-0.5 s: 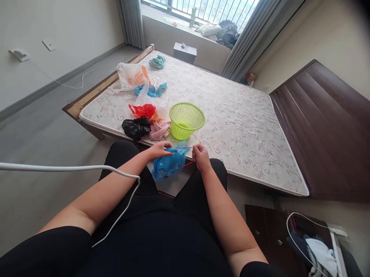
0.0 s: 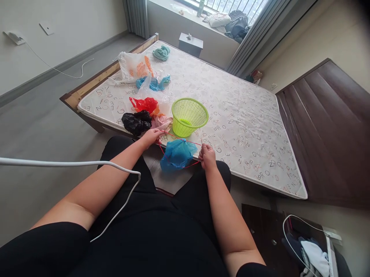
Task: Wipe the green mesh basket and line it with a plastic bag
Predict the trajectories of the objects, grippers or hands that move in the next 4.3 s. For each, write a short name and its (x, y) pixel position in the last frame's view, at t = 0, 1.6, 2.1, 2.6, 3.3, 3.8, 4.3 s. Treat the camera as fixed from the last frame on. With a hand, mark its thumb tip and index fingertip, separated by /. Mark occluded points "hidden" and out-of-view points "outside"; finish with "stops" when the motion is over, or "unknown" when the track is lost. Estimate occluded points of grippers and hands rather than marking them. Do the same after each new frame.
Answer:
blue drawstring plastic bag: (177, 155) (176, 160) (179, 163) (181, 151) (182, 153) (182, 146) (177, 146)
right hand: (203, 142)/(204, 148) (199, 150)/(198, 154) (189, 157)/(188, 153) (204, 152)/(207, 148) (213, 151)/(215, 148) (203, 151)/(204, 148) (180, 150)/(189, 138)

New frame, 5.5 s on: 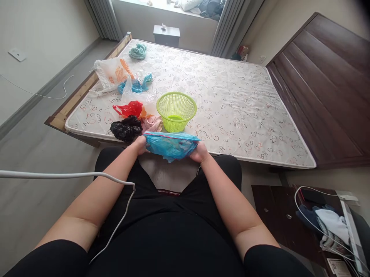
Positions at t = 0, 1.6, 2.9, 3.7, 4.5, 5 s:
blue drawstring plastic bag: (171, 145) (182, 105) (177, 114) (177, 115) stops
right hand: (190, 138)/(183, 138) (209, 109)/(208, 108) (199, 107)/(200, 106) (200, 106)/(200, 105) (200, 107)/(198, 106) (194, 112)/(193, 109)

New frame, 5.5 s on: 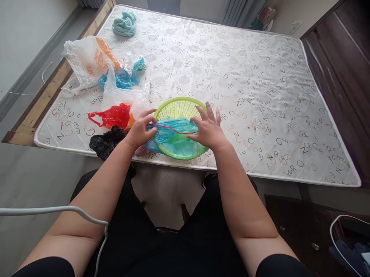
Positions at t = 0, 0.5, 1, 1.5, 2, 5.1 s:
blue drawstring plastic bag: (175, 135) (175, 135) (180, 137) (180, 142) (180, 143) (198, 151)
green mesh basket: (182, 127) (181, 127) (181, 135) (180, 143) (180, 144) (195, 146)
left hand: (156, 130)/(157, 126) (156, 130)/(157, 126) (155, 126)/(155, 121) (155, 120)/(155, 119) (159, 123)/(159, 123) (170, 151)/(171, 153)
right hand: (189, 133)/(191, 126) (190, 133)/(197, 129) (208, 112)/(208, 113) (206, 114)/(209, 121) (202, 116)/(205, 115) unknown

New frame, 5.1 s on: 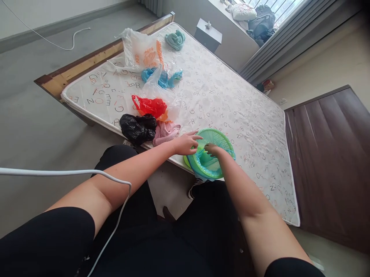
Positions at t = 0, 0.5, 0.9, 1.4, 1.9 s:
left hand: (194, 150)/(193, 152) (199, 151)/(199, 149) (197, 151)/(197, 148) (192, 149)/(196, 139) (177, 139)/(172, 135)

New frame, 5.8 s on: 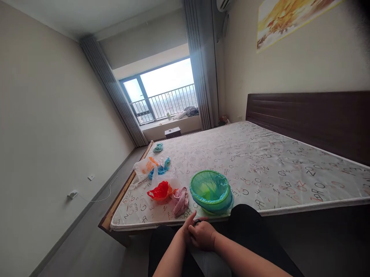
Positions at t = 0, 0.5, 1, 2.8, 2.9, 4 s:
blue drawstring plastic bag: (210, 191) (210, 191) (210, 191) (198, 181) stops
green mesh basket: (210, 192) (210, 192) (210, 192) (197, 183) stops
black plastic bag: (195, 224) (199, 211) (203, 198) (192, 173) stops

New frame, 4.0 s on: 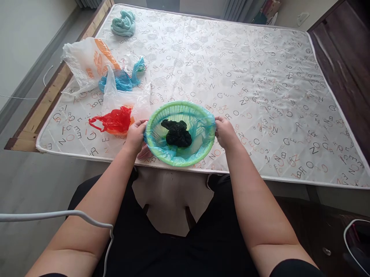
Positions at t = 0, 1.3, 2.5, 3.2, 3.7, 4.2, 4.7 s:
blue drawstring plastic bag: (182, 133) (179, 130) (188, 129) (185, 125) (183, 124) (183, 123) (182, 117)
green mesh basket: (180, 134) (178, 131) (184, 130) (181, 127) (178, 125) (177, 124) (178, 119)
left hand: (150, 123)/(149, 122) (140, 123)/(138, 122) (153, 128)/(146, 133) (154, 123)/(145, 129) (149, 122)/(136, 130) stops
right hand: (210, 123)/(212, 122) (198, 139)/(197, 136) (223, 115)/(217, 113) (220, 121)/(221, 115) (209, 127)/(211, 127) (200, 134)/(203, 135) (221, 113)/(216, 107)

